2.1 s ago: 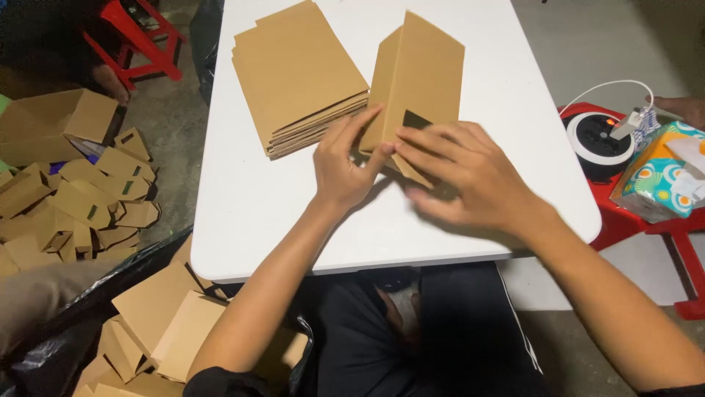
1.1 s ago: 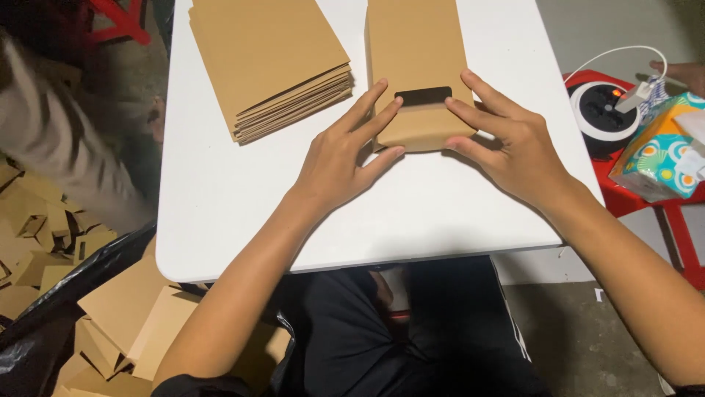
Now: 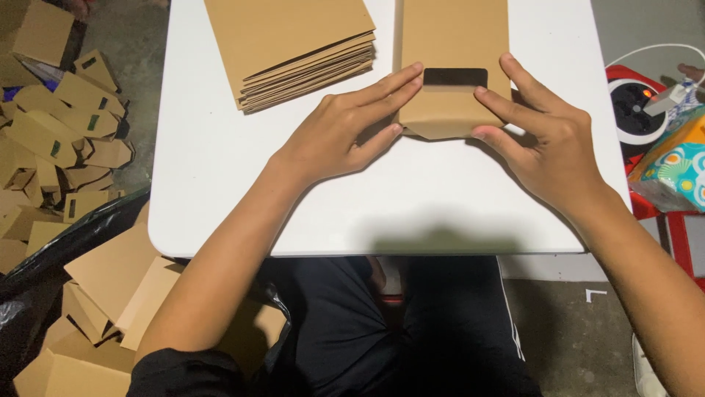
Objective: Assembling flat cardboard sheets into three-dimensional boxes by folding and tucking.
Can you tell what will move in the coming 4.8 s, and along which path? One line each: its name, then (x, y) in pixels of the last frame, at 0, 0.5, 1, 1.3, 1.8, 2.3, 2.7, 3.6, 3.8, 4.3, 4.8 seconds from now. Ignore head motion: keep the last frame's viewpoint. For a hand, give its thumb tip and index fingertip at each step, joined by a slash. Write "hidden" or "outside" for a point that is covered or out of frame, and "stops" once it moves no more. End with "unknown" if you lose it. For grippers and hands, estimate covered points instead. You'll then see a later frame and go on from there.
brown cardboard box with window: (454, 57) (450, 53) (454, 53) (450, 51) (454, 48) (441, 64) (459, 54) (458, 60) (456, 61) (449, 59) (444, 55)
left hand: (396, 126)/(423, 80) (395, 122)/(420, 82) (398, 120)/(422, 85) (399, 128)/(419, 80) (411, 135)/(432, 106) (401, 135)/(437, 93) (409, 141)/(438, 124) (440, 156)/(463, 127) (443, 156)/(462, 127) (446, 153)/(462, 125) (446, 149)/(462, 127)
right hand: (476, 130)/(482, 93) (476, 125)/(481, 91) (470, 134)/(480, 90) (447, 140)/(452, 108) (484, 126)/(469, 120) (497, 121)/(481, 112) (454, 170)/(442, 138) (467, 159)/(466, 142) (475, 155)/(465, 148) (484, 152)/(461, 143) (462, 153)/(469, 134)

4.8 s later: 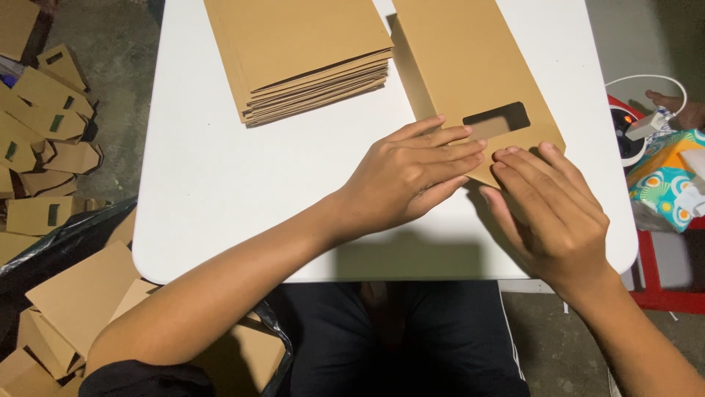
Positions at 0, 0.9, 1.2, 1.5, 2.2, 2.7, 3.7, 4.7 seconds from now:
brown cardboard box with window: (471, 83) (461, 76) (459, 71) (463, 65) (457, 59) (452, 63) (448, 46) (455, 50)
left hand: (469, 178)/(486, 156) (465, 172)/(478, 158) (459, 170)/(470, 162) (453, 170)/(460, 166) (453, 182)/(450, 170) (448, 160)/(446, 172) (445, 153)/(447, 82) (433, 146)/(457, 94)
right hand: (486, 184)/(496, 165) (483, 176)/(480, 170) (496, 181)/(479, 171) (490, 176)/(493, 174) (472, 176)/(478, 171) (497, 181)/(471, 170) (463, 151)/(471, 88) (475, 147)/(473, 93)

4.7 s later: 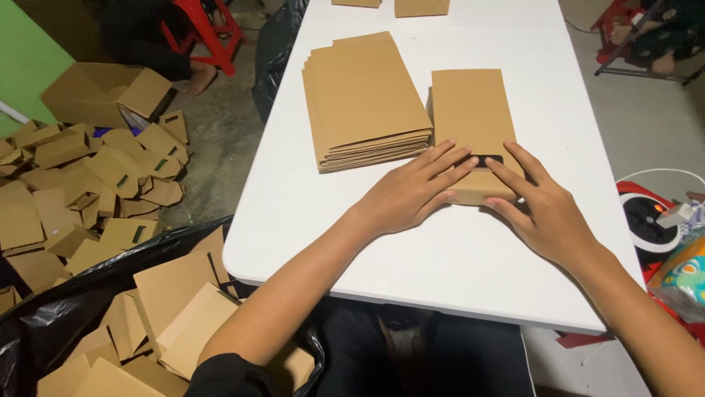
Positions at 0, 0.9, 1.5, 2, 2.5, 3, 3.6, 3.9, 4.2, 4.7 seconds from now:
brown cardboard box with window: (474, 132) (480, 114) (539, 122) (520, 149) (519, 151) (520, 150) (517, 149) (516, 150) (514, 151) (514, 156)
left hand: (455, 195)/(474, 160) (459, 210)/(468, 154) (447, 211)/(482, 179) (451, 196)/(456, 146) (451, 201)/(460, 158) (450, 200)/(460, 155) (449, 202)/(459, 153) (460, 207)/(451, 146) (461, 207)/(453, 148) (464, 234)/(453, 151)
right hand: (490, 202)/(489, 162) (490, 213)/(485, 187) (497, 212)/(517, 158) (486, 225)/(504, 204) (487, 228)/(503, 191) (487, 227)/(502, 192) (487, 225)/(504, 190) (488, 228)/(501, 188) (490, 229)/(502, 186) (494, 236)/(509, 188)

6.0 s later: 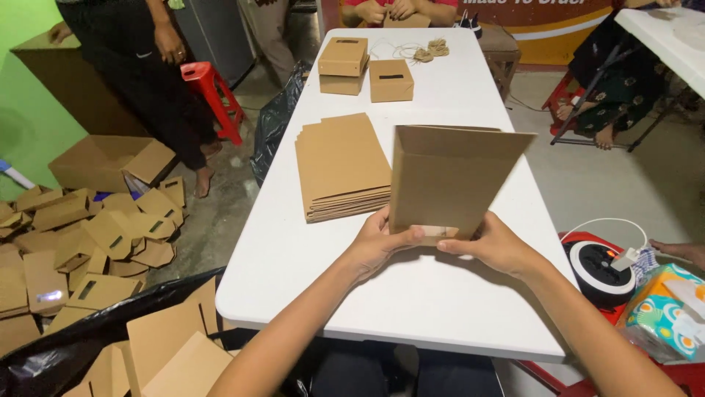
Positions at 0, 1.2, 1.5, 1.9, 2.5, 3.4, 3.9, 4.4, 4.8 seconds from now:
brown cardboard box with window: (449, 184) (470, 176) (470, 173) (469, 170) (475, 194) (485, 194) (492, 196) (404, 175) (404, 180)
left hand: (427, 233)/(419, 206) (432, 230)/(427, 185) (431, 227)/(426, 186) (437, 230)/(427, 182) (432, 225)/(426, 189) (428, 225)/(423, 192) (429, 222)/(419, 195) (432, 253)/(399, 213) (364, 241)/(330, 192)
right hand: (430, 254)/(439, 215) (428, 228)/(442, 191) (425, 229)/(443, 192) (425, 228)/(443, 187) (424, 223)/(440, 211) (434, 227)/(441, 219) (449, 232)/(446, 216) (427, 266)/(423, 219) (416, 284)/(416, 242)

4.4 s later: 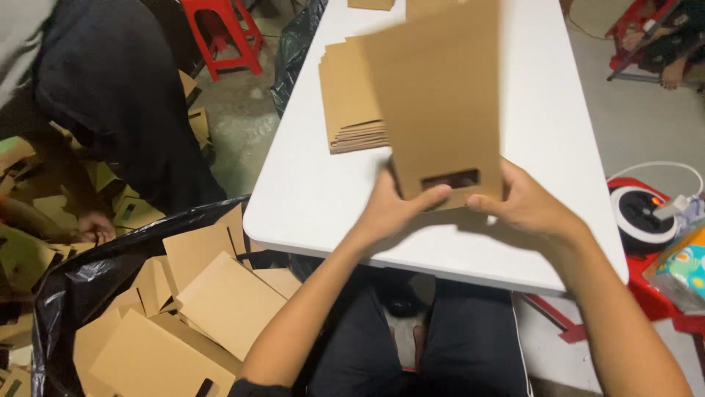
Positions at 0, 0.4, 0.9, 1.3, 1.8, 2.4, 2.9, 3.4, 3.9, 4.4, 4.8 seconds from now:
brown cardboard box with window: (438, 105) (440, 107) (465, 123) (462, 132) (461, 145) (306, 202) (151, 301) stops
flat brown cardboard box blank: (350, 86) (350, 86) (350, 86) (350, 86) (350, 86) (350, 86) (350, 86) (350, 86) (350, 86) (350, 86) (377, 65)
left hand: (465, 189)/(430, 146) (394, 168)/(357, 116) (431, 254)/(425, 185) (413, 265)/(414, 180) (399, 265)/(409, 188) (283, 337)/(281, 296) outside/(70, 394) (338, 348)/(361, 362) (438, 183)/(442, 187) (359, 60)/(350, 56) (350, 78)/(338, 89)
right hand: (455, 204)/(455, 155) (444, 221)/(448, 176) (504, 267)/(504, 216) (505, 269)/(496, 246) (503, 275)/(489, 250) (440, 346)/(405, 303) (433, 301)/(446, 248) (429, 240)/(439, 217) (432, 219)/(437, 210) (423, 80)/(427, 86) (420, 99)/(425, 79)

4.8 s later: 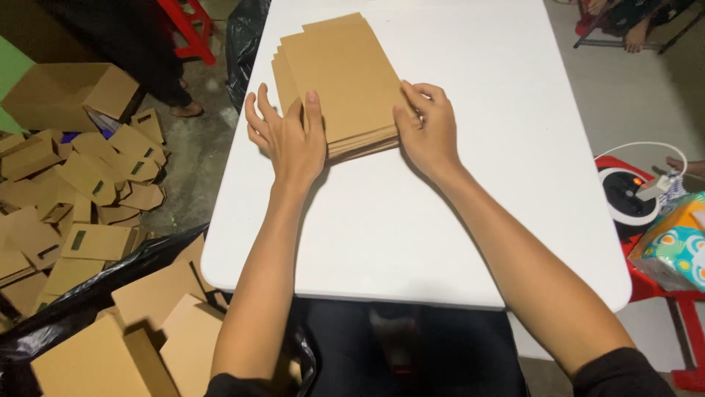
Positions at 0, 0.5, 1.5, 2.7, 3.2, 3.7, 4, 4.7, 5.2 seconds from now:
flat brown cardboard box blank: (346, 79) (360, 46) (487, 75) (554, 191) (527, 225) (505, 249) (502, 246) (490, 236) (499, 243)
left hand: (315, 94)/(302, 102) (321, 121)/(310, 58) (467, 147)/(401, 17) (453, 239)/(535, 163) (442, 251)/(482, 185) (483, 301)/(469, 205) (458, 241)/(427, 197) (436, 205)/(406, 177) (408, 204)/(401, 176)
right hand: (399, 108)/(403, 83) (378, 113)/(401, 76) (493, 108)/(480, 9) (499, 255)/(538, 157) (518, 237)/(498, 193) (492, 260)/(481, 211) (464, 241)/(472, 201) (477, 205)/(483, 176) (406, 196)/(414, 174)

